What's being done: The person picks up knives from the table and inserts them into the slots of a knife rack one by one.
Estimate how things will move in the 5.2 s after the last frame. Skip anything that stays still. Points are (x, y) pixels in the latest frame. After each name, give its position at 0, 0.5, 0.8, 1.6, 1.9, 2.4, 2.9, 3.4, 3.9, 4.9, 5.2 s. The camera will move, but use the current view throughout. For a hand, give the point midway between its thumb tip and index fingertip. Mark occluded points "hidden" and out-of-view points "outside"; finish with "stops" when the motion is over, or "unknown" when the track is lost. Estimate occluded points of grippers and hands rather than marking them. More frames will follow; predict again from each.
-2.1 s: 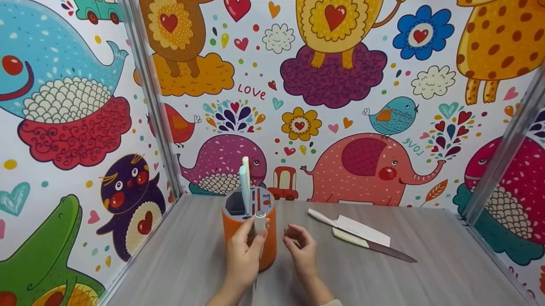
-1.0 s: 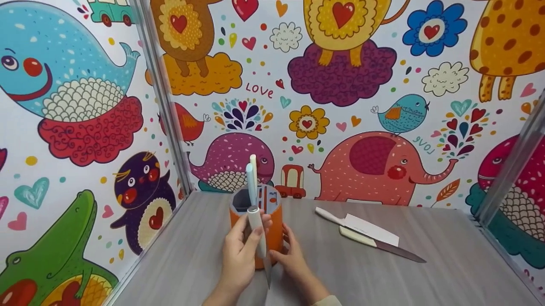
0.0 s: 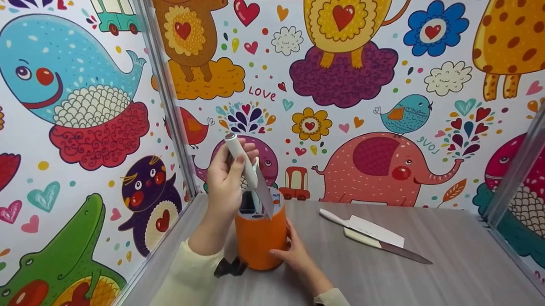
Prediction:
white-handled steel knife: (251, 174) (253, 169) (255, 170) (264, 182) (265, 183) (267, 176) (267, 174) (268, 190) stops
left hand: (245, 152) (248, 147) (251, 148) (266, 166) (268, 169) (270, 173) (263, 170) (239, 206) (244, 221) (249, 225) (249, 226)
right hand: (278, 235) (277, 234) (277, 234) (277, 235) (277, 235) (277, 236) (277, 236) (277, 234) (278, 235) (289, 230) (331, 229)

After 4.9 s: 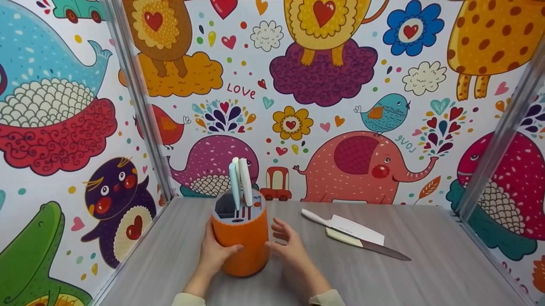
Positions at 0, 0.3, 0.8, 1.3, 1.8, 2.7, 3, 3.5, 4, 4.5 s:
cream-handled steel knife: (362, 244) (362, 244) (362, 244) (362, 248) (360, 255) (343, 230) (330, 226) (306, 226) (271, 239) (252, 249)
left hand: (229, 229) (229, 230) (229, 230) (229, 230) (229, 230) (230, 229) (224, 224) (218, 224) (252, 231) (261, 232)
right hand: (271, 233) (313, 230) (334, 240) (340, 245) (339, 249) (336, 223) (324, 217) (303, 220) (268, 234) (250, 245)

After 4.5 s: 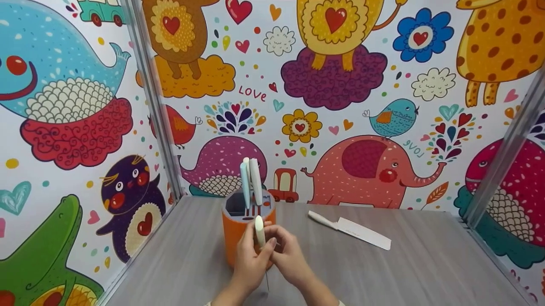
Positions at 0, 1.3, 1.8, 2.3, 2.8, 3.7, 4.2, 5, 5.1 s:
cream-handled steel knife: (262, 246) (253, 234) (250, 234) (232, 229) (233, 213) (240, 199) (243, 200) (249, 199) (248, 199)
left hand: (270, 230) (262, 227) (260, 226) (235, 216) (234, 203) (245, 190) (249, 190) (255, 191) (254, 192)
right hand: (260, 243) (268, 235) (268, 241) stops

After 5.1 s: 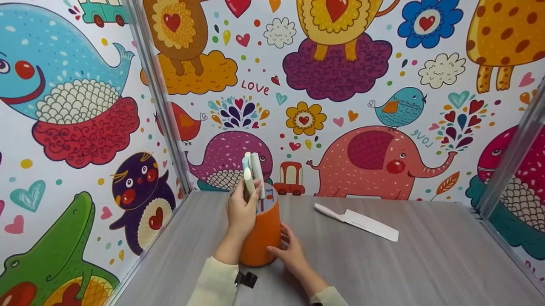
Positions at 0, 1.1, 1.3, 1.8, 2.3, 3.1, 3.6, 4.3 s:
white cleaver: (358, 220) (358, 220) (358, 220) (358, 220) (358, 220) (356, 228) (356, 239) (362, 238)
left hand: (257, 186) (238, 214) stops
right hand: (273, 238) (274, 236) (275, 235) (311, 223) (327, 219) (330, 232) (330, 239) (334, 229)

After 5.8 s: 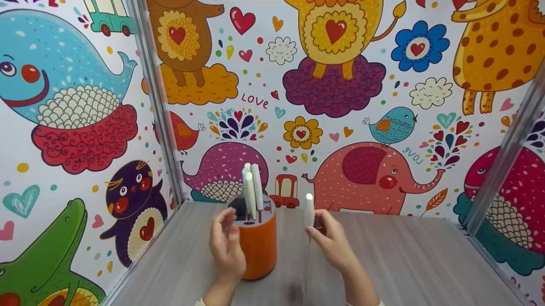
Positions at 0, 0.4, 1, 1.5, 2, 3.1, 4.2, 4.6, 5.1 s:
white cleaver: (308, 241) (280, 249) (271, 252) (266, 250) (260, 247) (240, 190) (249, 172) (249, 175) (253, 185)
left hand: (237, 220) (276, 229) (275, 230) (270, 227) (259, 222) (227, 166) (241, 142) (242, 144) (248, 159)
right hand: (304, 227) (275, 240) (267, 241) (284, 233) (276, 239) (267, 246) stops

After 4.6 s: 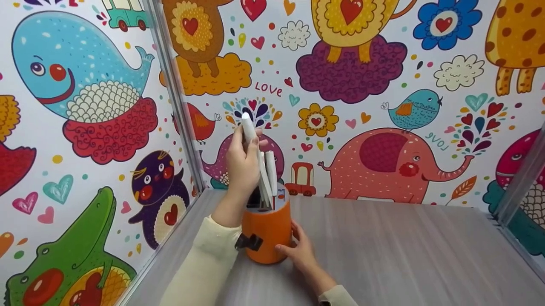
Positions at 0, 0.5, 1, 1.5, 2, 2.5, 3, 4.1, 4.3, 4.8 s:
white cleaver: (260, 164) (264, 174) (265, 176) (265, 176) (266, 177) (266, 177) (266, 179) stops
left hand: (253, 134) (260, 148) (263, 154) (264, 157) (266, 163) (268, 165) (268, 168) (269, 174) stops

